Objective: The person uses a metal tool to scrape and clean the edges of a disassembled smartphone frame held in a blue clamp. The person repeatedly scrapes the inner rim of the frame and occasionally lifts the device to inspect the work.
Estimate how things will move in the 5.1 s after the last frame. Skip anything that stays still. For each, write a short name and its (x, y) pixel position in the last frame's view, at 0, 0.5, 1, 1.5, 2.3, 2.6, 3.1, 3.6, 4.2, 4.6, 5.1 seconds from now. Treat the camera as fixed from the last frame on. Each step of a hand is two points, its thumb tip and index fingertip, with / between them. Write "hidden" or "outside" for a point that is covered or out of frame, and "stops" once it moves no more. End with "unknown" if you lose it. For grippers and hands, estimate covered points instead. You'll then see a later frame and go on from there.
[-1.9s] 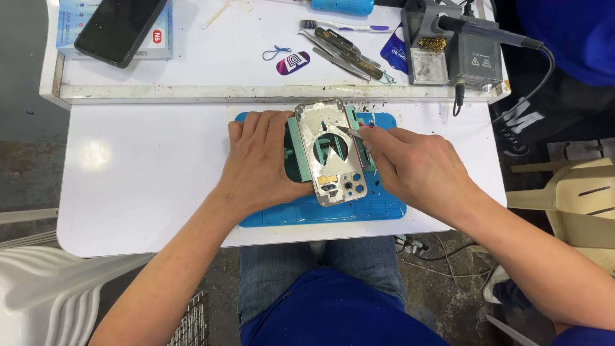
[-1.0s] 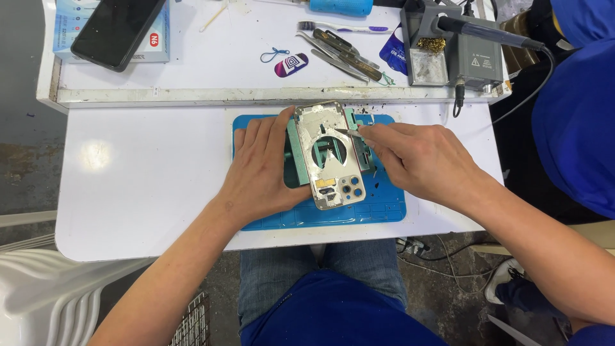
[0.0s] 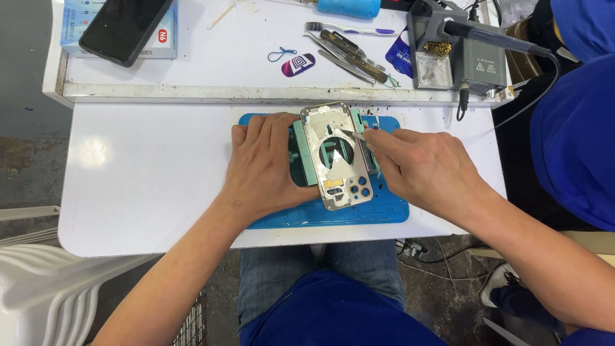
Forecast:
right hand: (386, 146)/(370, 145) (385, 165)/(367, 147) (382, 164)/(364, 146) (381, 157)/(365, 142) (388, 148)/(367, 144) (386, 160)/(366, 143) (384, 157)/(363, 140) (389, 153)/(370, 142) (389, 151)/(368, 140) (390, 153)/(367, 137) (384, 156)/(366, 141)

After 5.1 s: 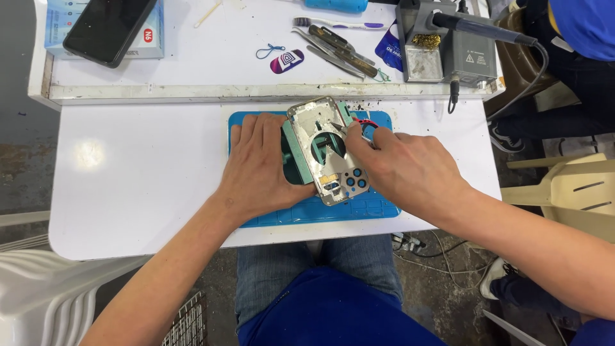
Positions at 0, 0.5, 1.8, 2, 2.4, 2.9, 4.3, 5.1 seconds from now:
right hand: (374, 150)/(356, 136) (373, 139)/(354, 125) (377, 146)/(359, 135) (378, 145)/(358, 132) (381, 139)/(356, 128) (380, 141)/(353, 126) (376, 144)/(353, 130) (378, 148)/(360, 133)

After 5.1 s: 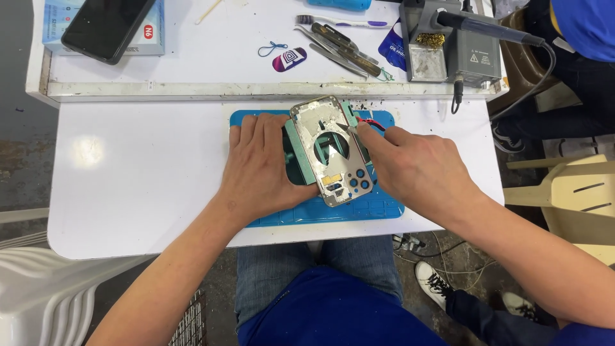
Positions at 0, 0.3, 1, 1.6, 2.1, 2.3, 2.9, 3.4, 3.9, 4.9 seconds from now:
metal scraping knife: (356, 132) (354, 130) (352, 129) (354, 128) (359, 124) (360, 129) (354, 125) (354, 124) (418, 132) (438, 156)
left hand: (325, 185)/(288, 122) (326, 185)/(289, 122) (326, 186)/(288, 123) (324, 186)/(287, 121) (327, 186)/(287, 121) (326, 187)/(287, 121) (329, 188)/(288, 121) (328, 186)/(288, 123) (281, 166)/(274, 113) (140, 17)/outside
right hand: (382, 148)/(363, 133) (383, 146)/(362, 131) (375, 148)/(356, 130) (379, 138)/(359, 128) (381, 135)/(364, 126) (379, 136)/(361, 130) (378, 129)/(364, 135) (380, 138)/(359, 126) (416, 134)/(407, 128) (440, 165)/(431, 163)

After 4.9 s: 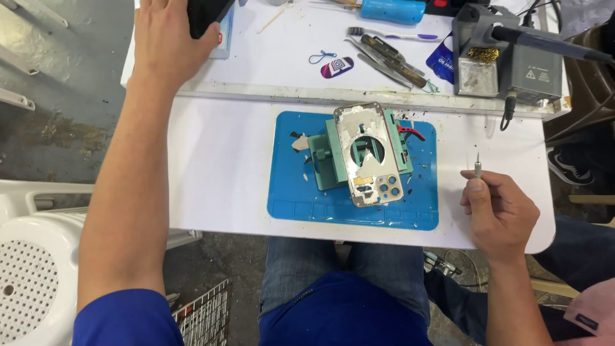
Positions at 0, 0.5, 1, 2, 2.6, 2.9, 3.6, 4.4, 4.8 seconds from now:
metal scraping knife: (478, 170) (476, 167) (479, 169) (223, 297) (430, 147) (414, 144) (394, 133) (408, 116) (415, 114)
left hand: (212, 24)/outside (219, 24)/outside (242, 255)/(238, 243) (255, 333)/(262, 319) (339, 199)/(335, 93) (348, 194)/(346, 95) stops
right hand: (478, 179)/(469, 177) (477, 178)/(468, 176) (481, 182)/(476, 177) (232, 306)/(228, 296) (427, 158)/(425, 144) (410, 149)/(408, 135) (395, 138)/(402, 135) (406, 115)/(414, 115) (406, 116)/(413, 115)

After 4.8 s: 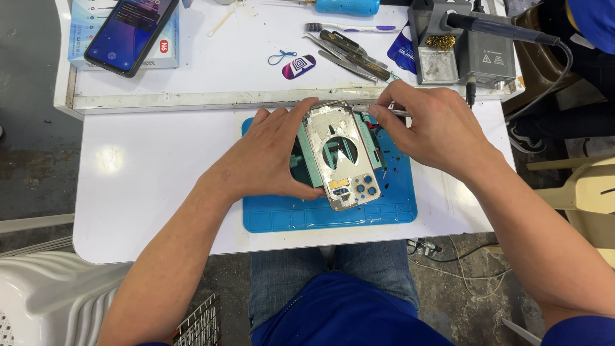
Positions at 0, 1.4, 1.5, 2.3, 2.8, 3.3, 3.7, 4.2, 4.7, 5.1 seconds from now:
metal scraping knife: (384, 111) (374, 135) (369, 138) (373, 135) (369, 130) (366, 132) (364, 132) (357, 134) (364, 130) (362, 130)
left hand: (327, 198)/(315, 100) (325, 196)/(315, 97) (326, 195)/(315, 97) (325, 194)/(316, 99) (327, 193)/(323, 104) (333, 194)/(303, 122) (334, 188)/(304, 123) (332, 190)/(302, 128) stops
right hand: (375, 114)/(382, 113) (373, 139)/(377, 132) (372, 143)/(376, 134) (383, 144)/(376, 128) (384, 139)/(373, 129) (379, 143)/(369, 129) (387, 142)/(383, 147) (393, 148)/(368, 131) (383, 142)/(371, 135) (400, 140)/(390, 146)

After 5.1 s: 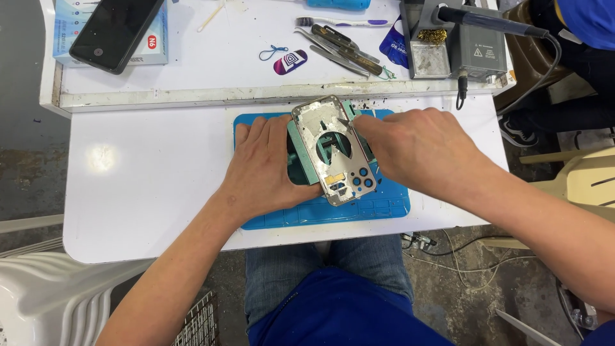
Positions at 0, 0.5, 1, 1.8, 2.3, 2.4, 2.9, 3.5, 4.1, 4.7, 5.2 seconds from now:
right hand: (394, 136)/(384, 142) (380, 137)/(365, 123) (380, 134)/(363, 134) (377, 139)/(358, 128) (376, 139)/(358, 128) (377, 140)/(358, 129) (382, 133)/(361, 125) (383, 140)/(362, 126) (378, 142)/(359, 126) (372, 129)/(360, 119) (374, 136)/(356, 124)

